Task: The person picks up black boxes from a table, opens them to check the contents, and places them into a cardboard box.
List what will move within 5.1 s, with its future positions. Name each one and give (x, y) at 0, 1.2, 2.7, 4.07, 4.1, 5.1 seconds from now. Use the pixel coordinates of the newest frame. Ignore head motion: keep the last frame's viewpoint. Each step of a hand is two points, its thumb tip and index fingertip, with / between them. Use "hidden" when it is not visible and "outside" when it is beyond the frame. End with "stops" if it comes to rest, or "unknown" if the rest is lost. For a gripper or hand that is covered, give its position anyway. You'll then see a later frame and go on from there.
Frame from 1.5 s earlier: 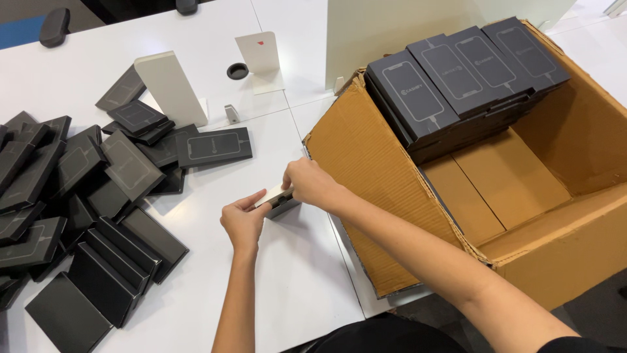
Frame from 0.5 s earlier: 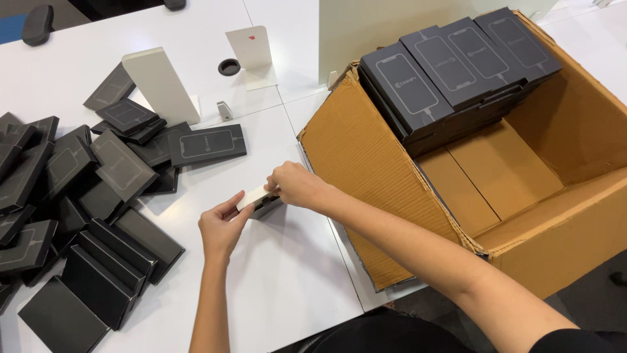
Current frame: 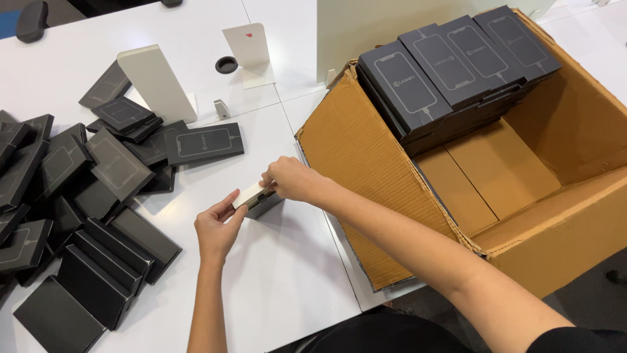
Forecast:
left hand: (244, 207)/(236, 192) (253, 193)/(252, 195) (263, 209)/(263, 197) (226, 189)/(231, 188) (226, 189)/(232, 188) (222, 194)/(226, 196)
right hand: (273, 185)/(264, 184) (269, 182)/(260, 179) (268, 184)/(263, 179) (263, 172)/(264, 171) (264, 172)/(264, 172) (274, 181)/(266, 171)

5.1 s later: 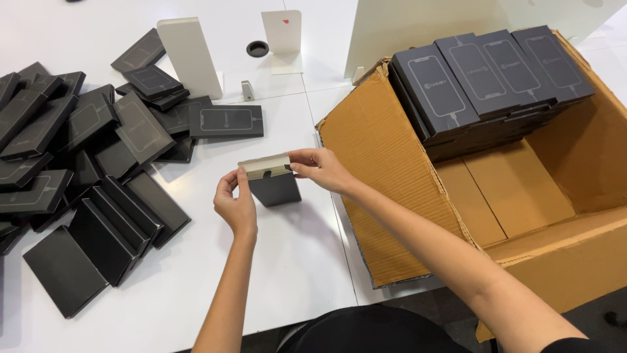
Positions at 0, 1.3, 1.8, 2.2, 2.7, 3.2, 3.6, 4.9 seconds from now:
black phone box: (271, 183) (270, 182) (271, 183) (270, 185) (271, 184) (258, 198) (254, 162) (505, 188)
left hand: (240, 170)/(244, 173) (255, 179)/(246, 175) (256, 183)/(249, 181) (260, 179)/(250, 185) (258, 174)/(258, 171) (240, 187)/(240, 187) (254, 198)/(220, 175) (422, 164)/(422, 119)
right hand: (292, 165)/(286, 155) (280, 171)/(272, 163) (284, 172)/(276, 167) (282, 182)/(278, 171) (282, 178)/(281, 169) (280, 198)/(277, 194) (286, 202)/(282, 167) (529, 189)/(559, 168)

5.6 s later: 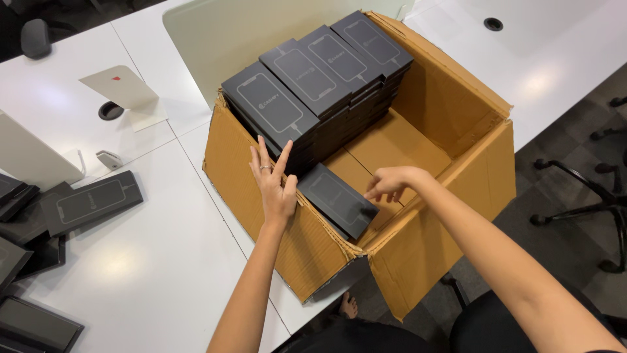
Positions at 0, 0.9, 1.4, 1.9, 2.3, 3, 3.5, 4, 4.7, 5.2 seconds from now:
black phone box: (41, 326) (41, 326) (41, 326) (41, 326) (41, 326) (41, 326) (41, 326) (35, 293) (133, 242) (150, 245)
black phone box: (6, 336) (6, 336) (6, 336) (6, 336) (6, 336) (6, 336) (6, 336) (6, 336) (58, 276) (43, 279)
black phone box: outside outside outside outside outside outside outside outside (77, 275) (93, 277)
black phone box: outside outside outside outside outside outside outside (5, 349) (61, 298) (63, 304)
black phone box: outside outside outside outside outside outside outside outside (15, 325) (17, 330)
left hand: (291, 179)/(292, 144) (294, 179)/(273, 138) (294, 180)/(270, 139) (293, 179)/(269, 138) (280, 181)/(254, 155) (121, 295)/(81, 297) outside (14, 346)/outside (96, 284)/(66, 279) (122, 276)/(122, 264)
right hand: (366, 197)/(370, 190) (341, 214)/(336, 186) (341, 214)/(336, 185) (342, 213)/(337, 184) (334, 172)/(339, 146) (175, 225)/(167, 205) (81, 315)/(78, 285) (87, 329)/(61, 308) (157, 286)/(150, 257) (168, 282)/(161, 263)

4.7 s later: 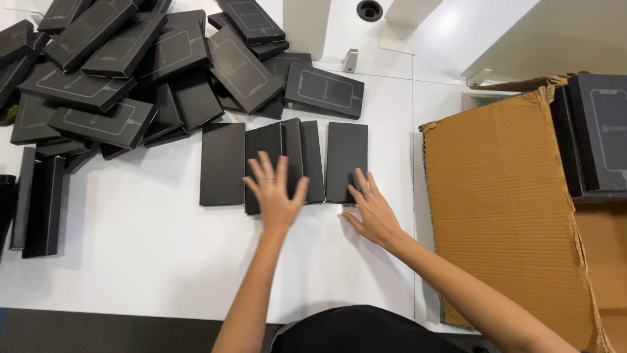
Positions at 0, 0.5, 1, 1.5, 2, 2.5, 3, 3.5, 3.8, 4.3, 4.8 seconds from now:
black phone box: (347, 163) (360, 176) (363, 179) (390, 189) (396, 182) (396, 179) (394, 180) (390, 192) (396, 188) (401, 195) (410, 202)
black phone box: (312, 162) (318, 163) (346, 183) stops
left hand: (305, 180)/(282, 157) (331, 189)/(335, 178) (352, 214)/(353, 197) (386, 217)/(387, 203) (390, 181)/(390, 173) (395, 180)/(393, 164) (391, 181)/(385, 177) (417, 237)/(414, 158) (426, 207)/(409, 164) (394, 177)/(385, 176) (413, 194)/(412, 173)
right hand: (343, 216)/(351, 186) (355, 220)/(358, 198) (386, 209)/(385, 201) (417, 214)/(417, 198) (426, 181)/(422, 169) (428, 175)/(424, 162) (433, 175)/(434, 177) (430, 177)/(431, 179) (428, 176)/(426, 175) (425, 187)/(414, 184) (428, 184)/(423, 175)

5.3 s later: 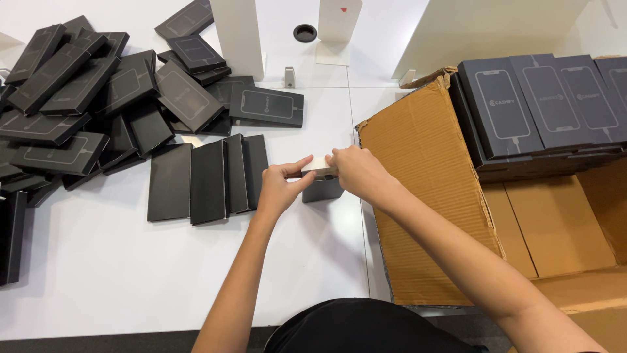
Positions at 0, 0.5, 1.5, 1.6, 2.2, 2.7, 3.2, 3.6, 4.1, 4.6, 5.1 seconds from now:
black phone box: (322, 182) (321, 184) (323, 180) (324, 180) (316, 167) (308, 176) (309, 177) (307, 172) (311, 173) (312, 180) (308, 179)
left hand: (314, 174)/(311, 157) (303, 174)/(307, 161) (293, 177)/(306, 175) (302, 179)/(312, 181) (311, 174)/(313, 168) (307, 191)/(307, 192) (314, 195)/(310, 187) (304, 175)/(300, 174) (301, 169)/(294, 159) (287, 168)/(289, 159) (293, 169)/(280, 158)
right hand: (338, 164)/(333, 162) (341, 164)/(338, 165) (348, 165)/(338, 152) (348, 166)/(340, 155) (334, 154)/(335, 153) (327, 167)/(327, 164) (329, 170)/(327, 166) (324, 163)/(324, 161) (325, 158)/(326, 158) (343, 153)/(330, 148) (333, 162)/(328, 153)

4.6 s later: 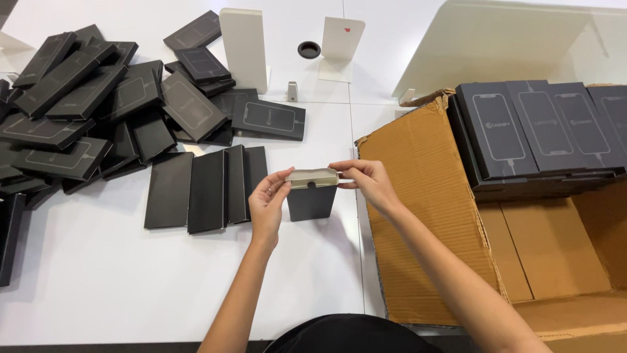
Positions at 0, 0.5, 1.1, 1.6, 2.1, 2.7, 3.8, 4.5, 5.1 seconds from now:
black phone box: (312, 194) (309, 193) (307, 195) (309, 198) (312, 203) (317, 209) (583, 210) (479, 245) (456, 241)
left hand: (288, 181)/(290, 173) (294, 184)/(282, 172) (292, 182)/(285, 182) (298, 187)/(299, 181) (298, 198)/(289, 181) (273, 187)/(274, 190) (529, 205)/(498, 192) (467, 207)/(460, 165) (471, 206)/(463, 164)
right hand: (344, 169)/(331, 163) (334, 178)/(330, 169) (326, 178)/(326, 176) (327, 189)/(327, 184) (325, 210)/(330, 197) (358, 225)/(364, 222) outside (500, 209)/(512, 200) (452, 235)/(468, 205)

